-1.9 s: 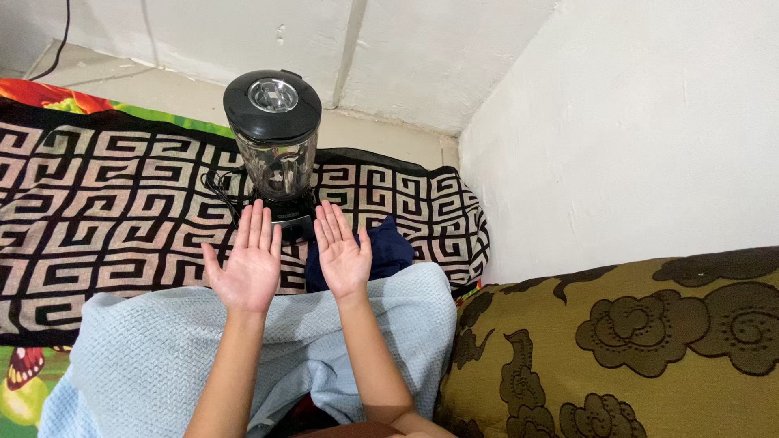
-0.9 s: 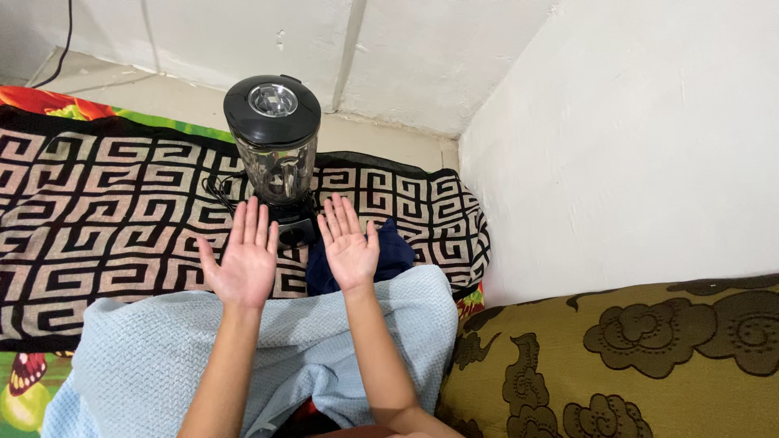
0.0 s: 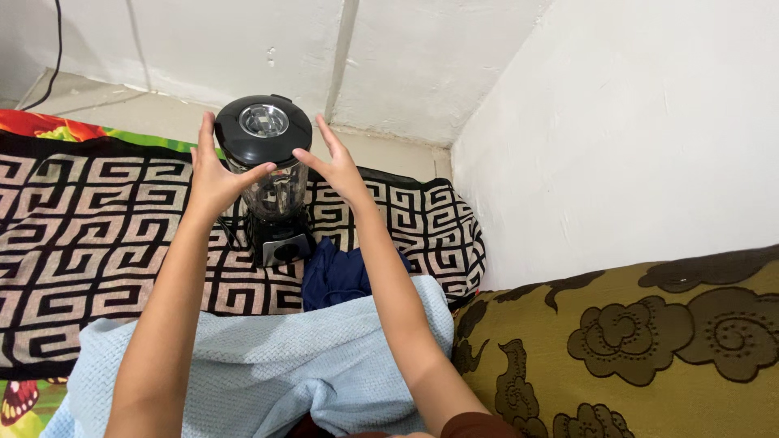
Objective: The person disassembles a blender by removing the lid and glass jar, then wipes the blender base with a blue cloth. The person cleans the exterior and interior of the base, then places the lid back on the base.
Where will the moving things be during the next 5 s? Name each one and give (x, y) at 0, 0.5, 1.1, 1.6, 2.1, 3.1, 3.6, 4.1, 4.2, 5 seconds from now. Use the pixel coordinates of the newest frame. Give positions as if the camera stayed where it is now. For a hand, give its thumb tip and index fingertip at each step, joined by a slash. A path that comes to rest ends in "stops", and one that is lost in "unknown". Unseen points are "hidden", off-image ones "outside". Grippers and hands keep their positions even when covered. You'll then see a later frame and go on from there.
black round blender lid: (263, 127) (265, 126) (299, 111) (393, 139) (374, 193) (353, 226) (361, 228) (337, 230) stops
glass blender jar: (274, 190) (274, 190) (274, 190) (274, 190) (274, 190) (274, 190) (274, 190) (274, 190) (274, 190) (258, 169)
left hand: (273, 169)/(203, 112) (275, 168)/(210, 111) (309, 161)/(240, 91) (388, 185)/(344, 121) (376, 226)/(340, 178) (349, 257)/(322, 215) (364, 252)/(355, 203) (274, 211)/(232, 184) (282, 207)/(213, 171) (295, 199)/(212, 163)
right hand: (296, 154)/(319, 116) (289, 151)/(314, 116) (322, 143)/(345, 101) (410, 163)/(424, 129) (398, 198)/(398, 189) (369, 223)/(369, 220) (371, 211)/(374, 204) (338, 147)/(342, 135) (322, 132)/(328, 116) (292, 126)/(292, 114)

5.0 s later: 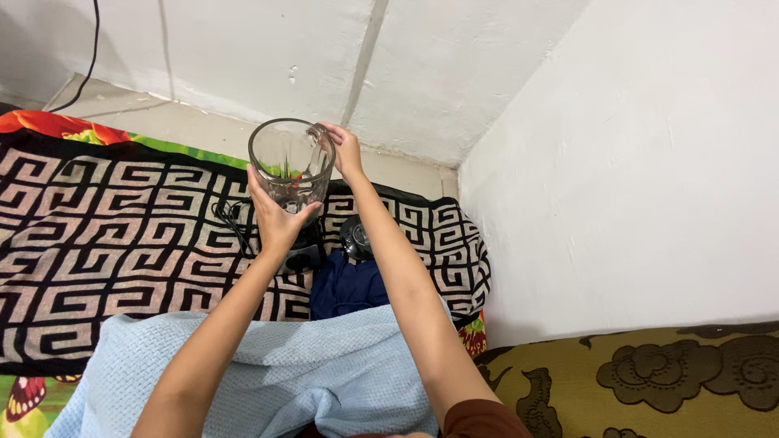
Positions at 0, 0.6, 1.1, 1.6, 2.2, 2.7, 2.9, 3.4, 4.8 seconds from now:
glass blender jar: (292, 174) (293, 174) (292, 172) (291, 163) (249, 151) (171, 206) (159, 229) (169, 238) (168, 233)
left hand: (320, 205)/(246, 166) (322, 204)/(247, 171) (329, 200)/(250, 180) (330, 192)/(248, 176) (290, 184)/(192, 150) (162, 220)/(140, 184) (141, 233)/(128, 212) (148, 225)/(141, 207) (165, 213)/(130, 219)
right hand: (317, 135)/(318, 124) (314, 133)/(313, 123) (305, 131)/(301, 122) (302, 117)/(297, 108) (282, 93)/(283, 77) (221, 156)/(228, 147) (211, 187)/(218, 179) (219, 205)/(231, 201) (219, 227)/(226, 203)

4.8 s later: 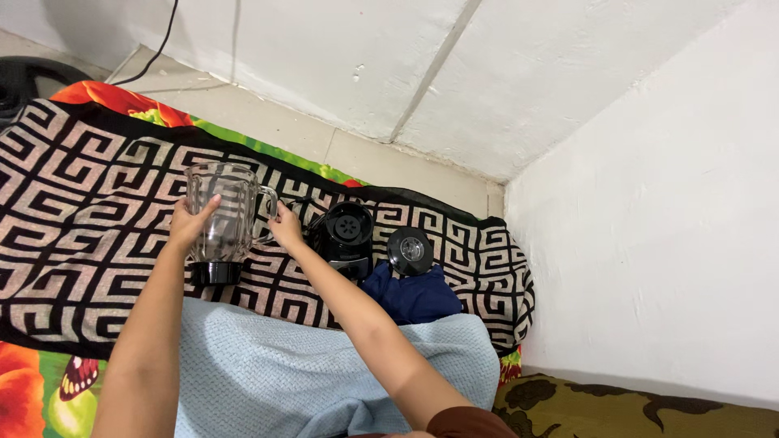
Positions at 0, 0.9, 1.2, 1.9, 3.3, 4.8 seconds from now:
dark blue cloth: (413, 293) (413, 293) (413, 293) (413, 293) (422, 301) (441, 299)
left hand: (221, 199)/(186, 199) (228, 205)/(201, 200) (227, 205)/(183, 199) (294, 206)/(266, 175) (336, 261)/(312, 200) (330, 238)/(303, 202)
right hand: (268, 218)/(277, 195) (272, 230)/(279, 208) (274, 241)/(281, 214) (362, 215)/(355, 200) (396, 239)/(393, 247) (337, 244)/(352, 219)

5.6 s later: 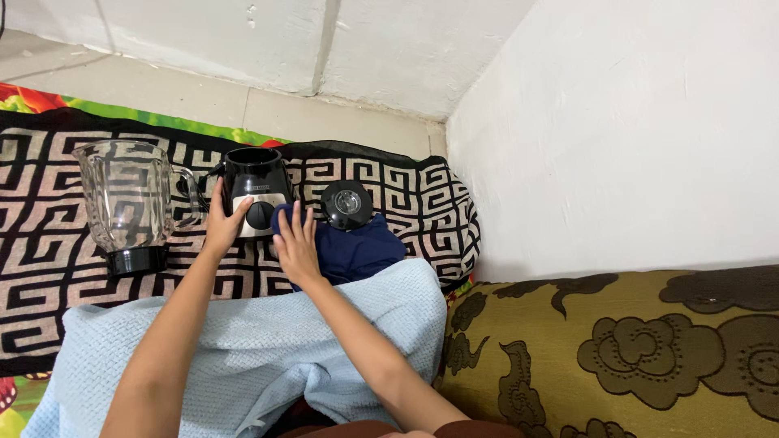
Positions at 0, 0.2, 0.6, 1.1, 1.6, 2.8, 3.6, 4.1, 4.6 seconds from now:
black blender motor base: (257, 193) (254, 191) (253, 191) (249, 189) (253, 189) (252, 186) (256, 184) (258, 177) (259, 177)
left hand: (250, 200)/(219, 178) (246, 195)/(220, 177) (245, 189)/(218, 174) (238, 187)/(214, 174) (238, 184)/(212, 173) (235, 180)/(214, 164) (238, 179)/(215, 164) (227, 181)/(221, 163) (229, 178)/(224, 162)
right hand: (276, 236)/(281, 210) (271, 229)/(277, 201) (277, 217)/(285, 189) (266, 205)/(276, 177) (276, 238)/(287, 210) (254, 238)/(267, 208) (237, 258)/(246, 226) (230, 214)/(241, 179) (235, 203)/(243, 170)

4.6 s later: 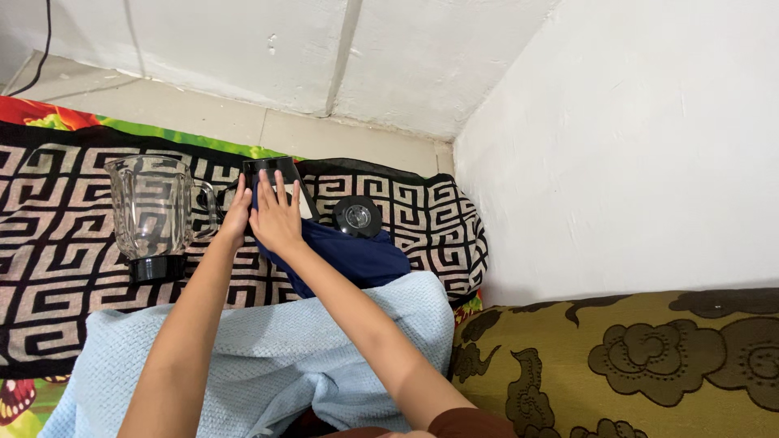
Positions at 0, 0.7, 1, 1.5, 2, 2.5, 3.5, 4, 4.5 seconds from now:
black blender motor base: (276, 189) (273, 193) (271, 194) (268, 199) (268, 200) (266, 199) (269, 207) (261, 214) (268, 216)
left hand: (249, 189)/(243, 174) (262, 187)/(241, 174) (265, 192)/(237, 175) (272, 203)/(239, 180) (274, 202)/(239, 178) (273, 202)/(239, 178) (285, 188)/(240, 185) (271, 197)/(236, 189) (281, 206)/(248, 185)
right hand: (254, 212)/(262, 180) (287, 240)/(302, 212) (292, 219)/(305, 193) (277, 194)/(285, 169) (275, 192)/(282, 167) (269, 196)/(272, 172) (304, 204)/(305, 192) (290, 227)/(290, 205) (293, 229)/(301, 204)

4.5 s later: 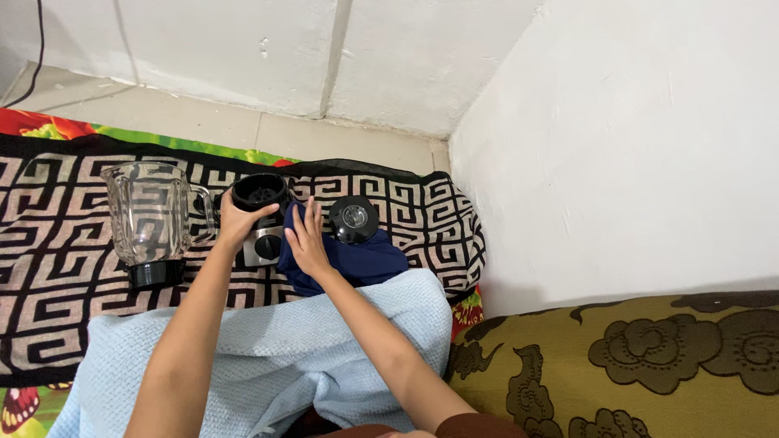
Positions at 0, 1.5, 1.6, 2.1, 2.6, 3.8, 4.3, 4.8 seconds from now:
dark blue cloth: (344, 259) (324, 254) (327, 251) (359, 251) (326, 269) (337, 261) (336, 263) (326, 258)
left hand: (275, 207)/(242, 188) (220, 219)/(224, 193) (222, 223)/(227, 195) (221, 221)/(222, 191) (232, 219)/(223, 188) (245, 225)/(229, 190) (258, 227)/(229, 181) (276, 232)/(234, 193)
right hand: (287, 230)/(295, 205) (312, 222)/(291, 196) (320, 210)/(301, 184) (298, 243)/(281, 210) (313, 226)/(290, 208) (290, 194)/(271, 173) (292, 203)/(271, 183) (314, 197)/(316, 180)

